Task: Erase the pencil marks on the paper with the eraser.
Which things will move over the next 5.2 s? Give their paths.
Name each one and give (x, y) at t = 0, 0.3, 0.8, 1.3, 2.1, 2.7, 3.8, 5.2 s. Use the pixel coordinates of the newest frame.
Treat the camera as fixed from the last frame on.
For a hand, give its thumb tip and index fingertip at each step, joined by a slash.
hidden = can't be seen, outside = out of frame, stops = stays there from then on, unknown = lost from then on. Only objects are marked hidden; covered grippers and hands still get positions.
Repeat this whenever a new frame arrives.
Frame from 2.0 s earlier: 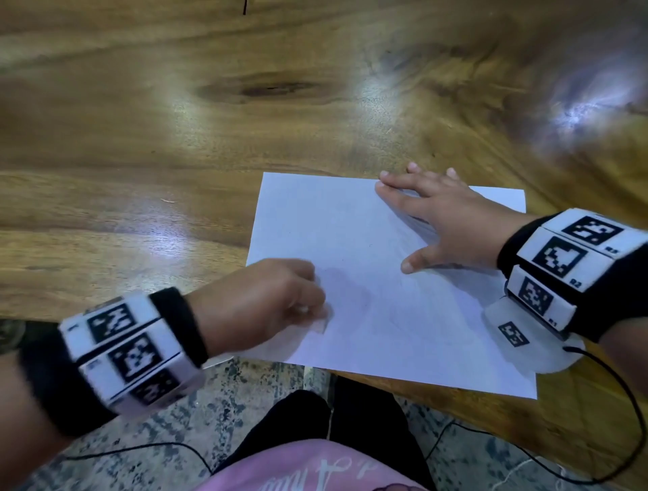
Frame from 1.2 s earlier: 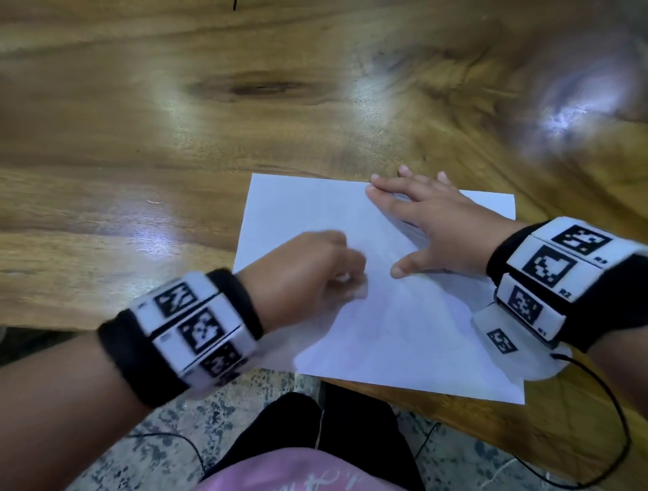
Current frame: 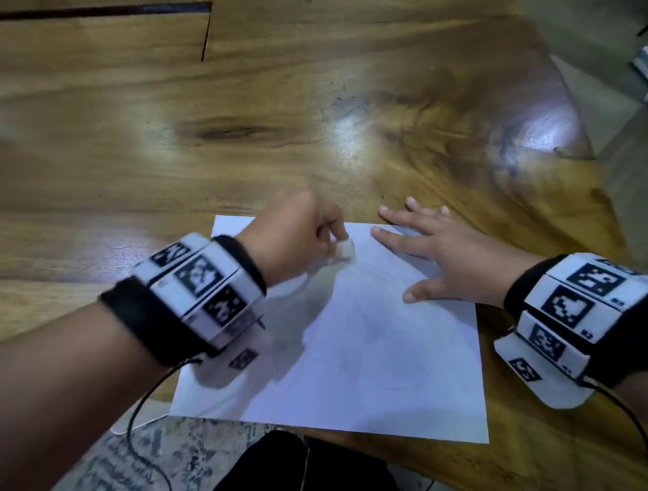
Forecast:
small white eraser: (343, 250) (355, 247) (354, 275) (361, 231) (367, 250) (356, 266) (346, 272) (333, 288)
white sheet of paper: (335, 319) (335, 319) (335, 319) (335, 319) (335, 319) (335, 319) (335, 319) (308, 303)
left hand: (332, 243)/(345, 239) (356, 247)/(352, 244) (358, 272)/(351, 270) (362, 226)/(360, 221) (372, 246)/(368, 241) (361, 268)/(363, 263) (346, 272)/(355, 260) (335, 285)/(326, 288)
right hand: (396, 295)/(367, 220) (396, 296)/(366, 220) (396, 296)/(374, 216) (396, 295)/(373, 214) (395, 296)/(370, 218) (395, 295)/(366, 223) (393, 295)/(372, 219) (379, 293)/(358, 207)

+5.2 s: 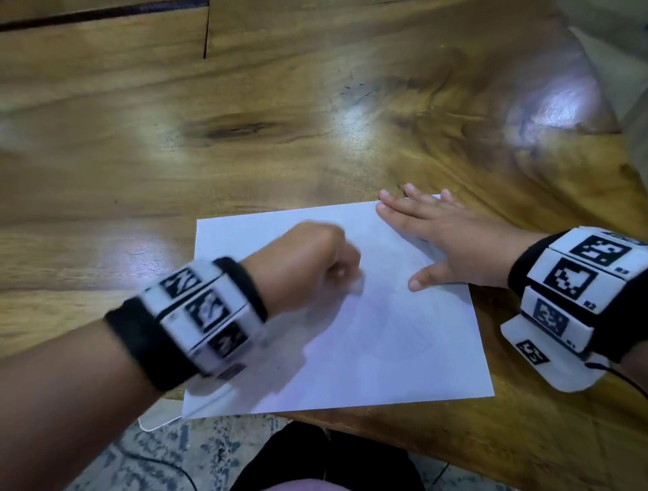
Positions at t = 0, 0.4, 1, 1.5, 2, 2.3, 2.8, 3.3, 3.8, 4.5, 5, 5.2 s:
small white eraser: (354, 283) (350, 256) (351, 235) (330, 240) (327, 246) (358, 246) (365, 254) (376, 217) (369, 267) (368, 263) (345, 296) (339, 271)
left hand: (357, 280)/(347, 284) (351, 256)/(343, 257) (348, 232)/(342, 233) (326, 240)/(330, 237) (323, 245)/(326, 239) (360, 246)/(354, 244) (364, 247)/(365, 244) (378, 210)/(374, 208) (367, 261)/(364, 260) (371, 259)/(366, 262) (348, 294)/(337, 298) (341, 271)/(336, 274)

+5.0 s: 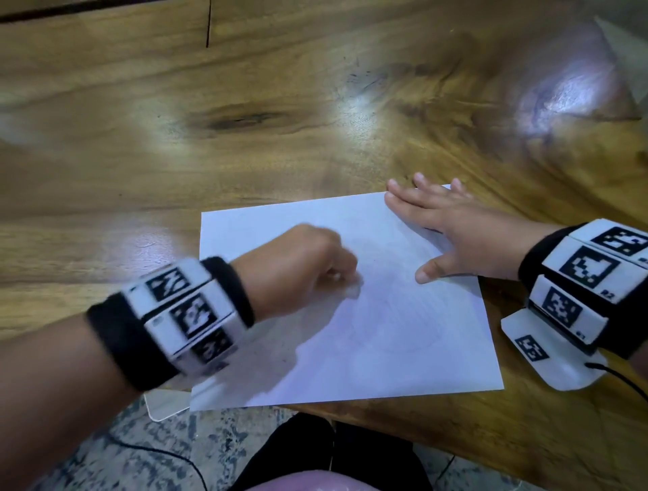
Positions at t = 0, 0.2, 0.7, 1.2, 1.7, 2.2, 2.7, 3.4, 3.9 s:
small white eraser: (351, 289) (346, 263) (348, 249) (375, 248) (369, 240) (354, 260) (343, 313) (384, 240) (371, 293)
left hand: (355, 286)/(343, 291) (348, 263)/(342, 266) (359, 250)/(350, 245) (385, 247)/(385, 235) (383, 243)/(376, 233) (362, 259)/(348, 259) (345, 304)/(339, 305) (385, 237)/(376, 239) (375, 288)/(352, 294)

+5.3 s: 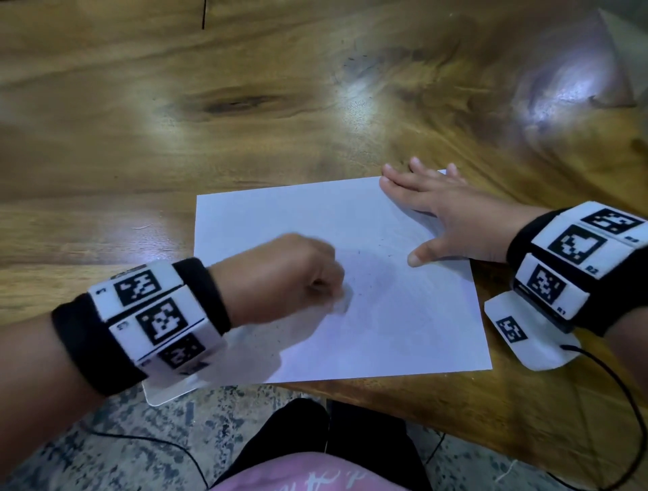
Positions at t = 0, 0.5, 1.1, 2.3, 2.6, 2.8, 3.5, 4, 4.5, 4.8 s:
small white eraser: (340, 302) (371, 274) (354, 318) (396, 185) (400, 192) (390, 231) (386, 232) (388, 190) (388, 210) (414, 195)
left hand: (343, 302)/(330, 303) (374, 274)/(359, 273) (352, 311)/(343, 316) (397, 185)/(397, 175) (397, 197)/(397, 190) (391, 227)/(391, 222) (387, 227)/(387, 220) (386, 192)/(386, 185) (390, 208)/(387, 202) (416, 191)/(412, 183)
right hand: (402, 260)/(375, 174) (403, 261)/(375, 174) (401, 260)/(376, 174) (420, 261)/(420, 168) stops

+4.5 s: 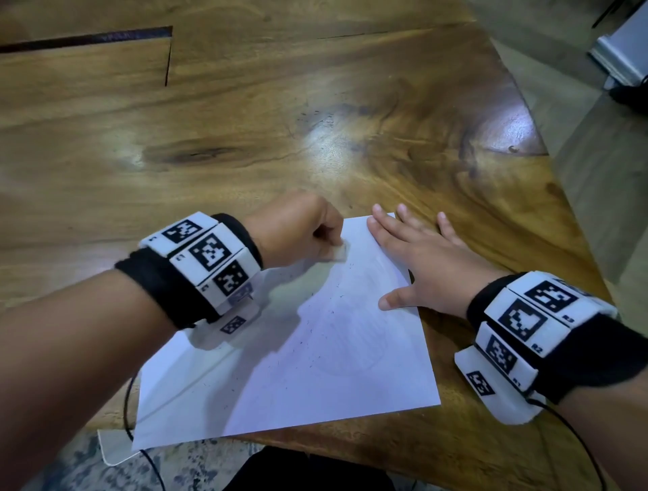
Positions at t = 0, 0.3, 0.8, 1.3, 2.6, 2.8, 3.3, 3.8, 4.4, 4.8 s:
small white eraser: (337, 253) (361, 238) (345, 281) (340, 291) (377, 246) (372, 283) (370, 251) (349, 296) (352, 260) (370, 272)
left hand: (338, 252)/(336, 245) (362, 235)/(359, 227) (343, 281)/(344, 273) (339, 287)/(338, 284) (378, 239)/(378, 236) (373, 276)/(372, 271) (369, 245)/(368, 242) (349, 295)/(342, 290) (349, 262)/(348, 256) (373, 274)/(367, 265)
right hand: (371, 303)/(367, 213) (370, 303)/(366, 213) (371, 302)/(367, 212) (371, 303)/(367, 212) (388, 316)/(382, 215) stops

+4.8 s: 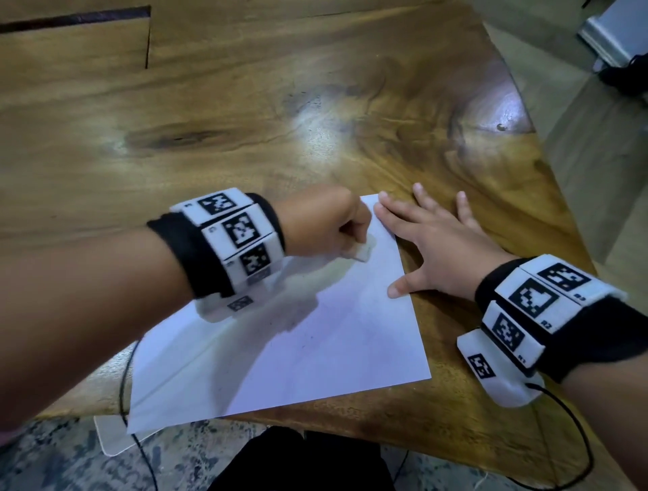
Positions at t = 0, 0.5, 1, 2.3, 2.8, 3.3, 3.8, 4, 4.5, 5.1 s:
small white eraser: (360, 252) (369, 263) (357, 297) (383, 316) (386, 266) (384, 277) (364, 324) (374, 268) (343, 295) (308, 330)
left hand: (363, 254)/(358, 246) (372, 259)/(363, 256) (356, 287)/(350, 288) (379, 305)/(371, 311) (384, 258)/(384, 266) (378, 268)/(378, 269) (364, 320)/(357, 316) (375, 262)/(371, 258) (340, 289)/(336, 287) (296, 317)/(302, 325)
right hand: (381, 294)/(372, 197) (381, 293)/(373, 197) (380, 293)/(372, 199) (389, 330)/(374, 218) stops

